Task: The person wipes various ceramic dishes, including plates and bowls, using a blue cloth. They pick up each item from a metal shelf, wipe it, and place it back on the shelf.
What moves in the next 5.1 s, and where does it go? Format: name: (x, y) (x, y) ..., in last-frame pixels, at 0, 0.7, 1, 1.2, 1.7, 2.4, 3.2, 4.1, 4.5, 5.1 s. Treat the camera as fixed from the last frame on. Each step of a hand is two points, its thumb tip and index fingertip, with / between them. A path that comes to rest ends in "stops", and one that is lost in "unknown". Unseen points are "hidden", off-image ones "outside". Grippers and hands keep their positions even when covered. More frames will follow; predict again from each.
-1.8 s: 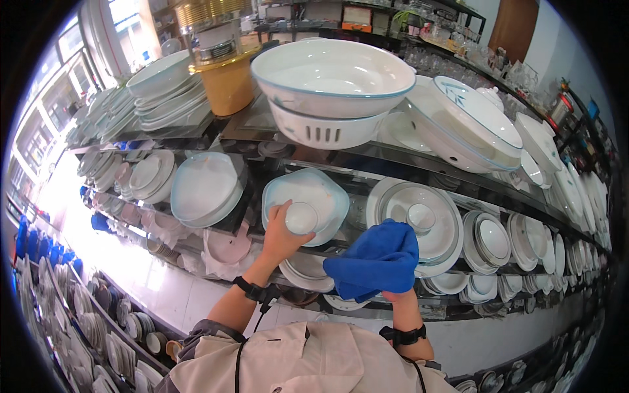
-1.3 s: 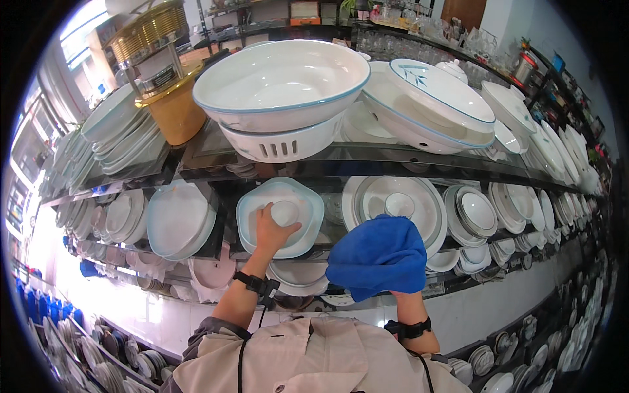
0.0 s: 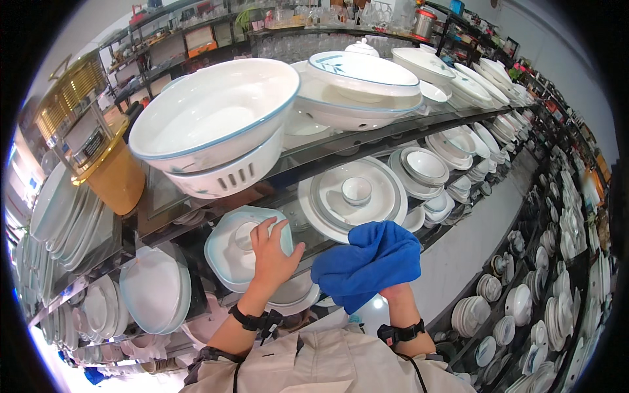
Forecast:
blue cloth: (369, 261) (431, 205) (429, 202) (429, 202) (414, 212) (397, 280) (408, 307) (457, 248) (455, 243) (439, 253)
small white ceramic cup: (357, 190) (353, 191) (351, 192) (352, 191) (400, 209) (388, 302) (410, 321) (474, 258) (469, 243) (446, 261)
left hand: (299, 246)/(286, 221) (367, 209)/(331, 186) (363, 203)/(330, 187) (363, 201)/(333, 185) (400, 230)/(386, 188) (384, 312)/(393, 284) (407, 325)/(403, 311) (466, 272)/(467, 240) (458, 253)/(459, 229) (445, 269)/(425, 243)
right hand: (383, 241)/(373, 234) (437, 191)/(428, 178) (438, 183)/(426, 174) (439, 178)/(423, 173) (408, 197)/(401, 190) (382, 290)/(379, 276) (399, 306)/(391, 290) (449, 256)/(446, 244) (450, 246)/(443, 228) (438, 231)/(414, 228)

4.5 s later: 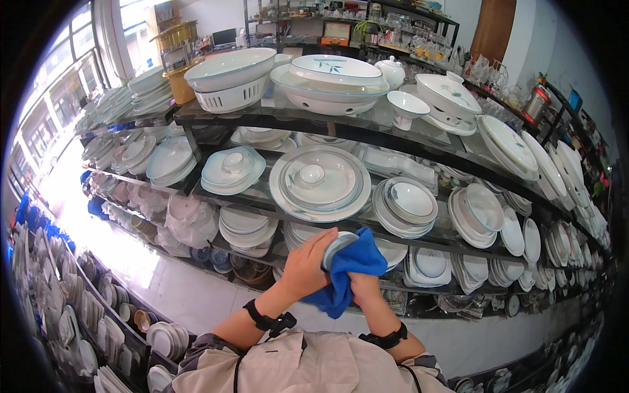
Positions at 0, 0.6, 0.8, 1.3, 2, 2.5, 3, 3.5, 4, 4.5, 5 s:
blue cloth: (354, 265) (325, 255) (291, 233) (249, 199) (253, 198) (251, 195) (254, 198) (254, 201) (257, 204) (286, 211) (350, 225)
small white ceramic cup: (339, 253) (288, 233) (256, 215) (212, 184) (216, 164) (220, 163) (221, 162) (220, 168) (217, 164) stops
left hand: (340, 269)/(337, 230) (302, 259)/(286, 207) (266, 242)/(260, 192) (217, 202)/(217, 167) (223, 174)/(212, 157) (226, 170)/(216, 159) (228, 170)/(217, 158) (227, 180)/(215, 157) (227, 180)/(215, 154) (259, 182)/(259, 163) (313, 195)/(308, 164)
right hand: (342, 259)/(351, 240) (331, 228)/(321, 217) (292, 211)/(289, 203) (246, 187)/(248, 184) (264, 178)/(268, 177) (265, 175)/(265, 177) (265, 180)/(267, 180) (266, 182)/(270, 182) (272, 185)/(274, 185) (302, 194)/(306, 191) (362, 209)/(365, 204)

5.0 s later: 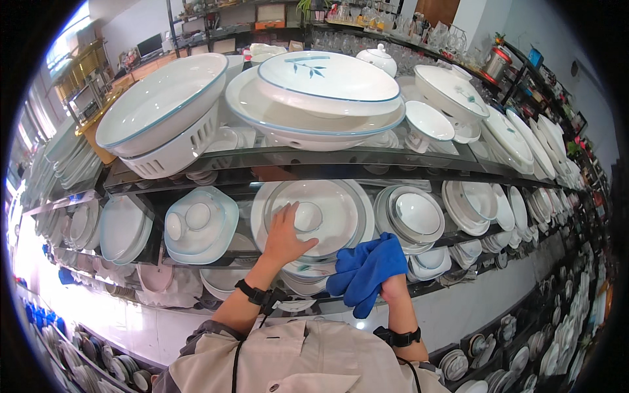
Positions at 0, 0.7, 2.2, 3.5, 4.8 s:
blue cloth: (368, 269) (372, 259) (306, 363) (456, 316) (380, 341)
small white ceramic cup: (308, 217) (313, 222) (275, 373) (440, 336) (369, 359)
left hand: (312, 240)/(295, 203) (319, 242)/(303, 203) (288, 387)/(275, 360) (438, 347)/(454, 317) (377, 364)/(374, 342)
right hand: (380, 250)/(376, 239) (378, 241)/(371, 231) (290, 363)/(289, 352) (444, 318)/(447, 309) (368, 346)/(364, 335)

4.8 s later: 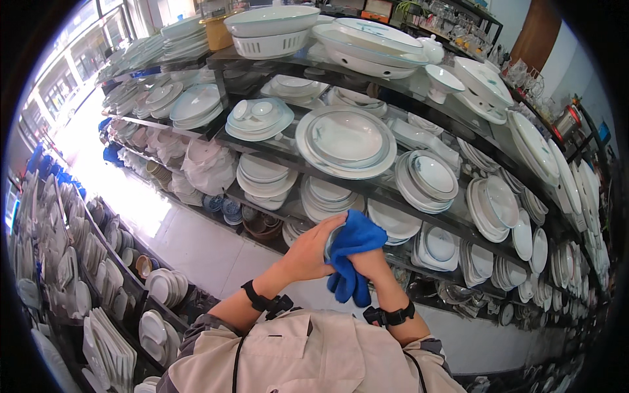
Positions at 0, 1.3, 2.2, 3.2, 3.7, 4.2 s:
blue cloth: (354, 246) (265, 175) (274, 140) (289, 140) stops
small white ceramic cup: (334, 246) (231, 164) (245, 123) (251, 122) (254, 123) (258, 122)
left hand: (340, 264)/(345, 219) (239, 185)/(224, 147) (249, 136)/(245, 109) (258, 132)/(248, 110) (260, 135)/(248, 111) (264, 133)/(252, 110)
right hand: (341, 245)/(342, 229) (261, 157)/(260, 157) (274, 126)/(275, 126) (305, 123)/(297, 126) stops

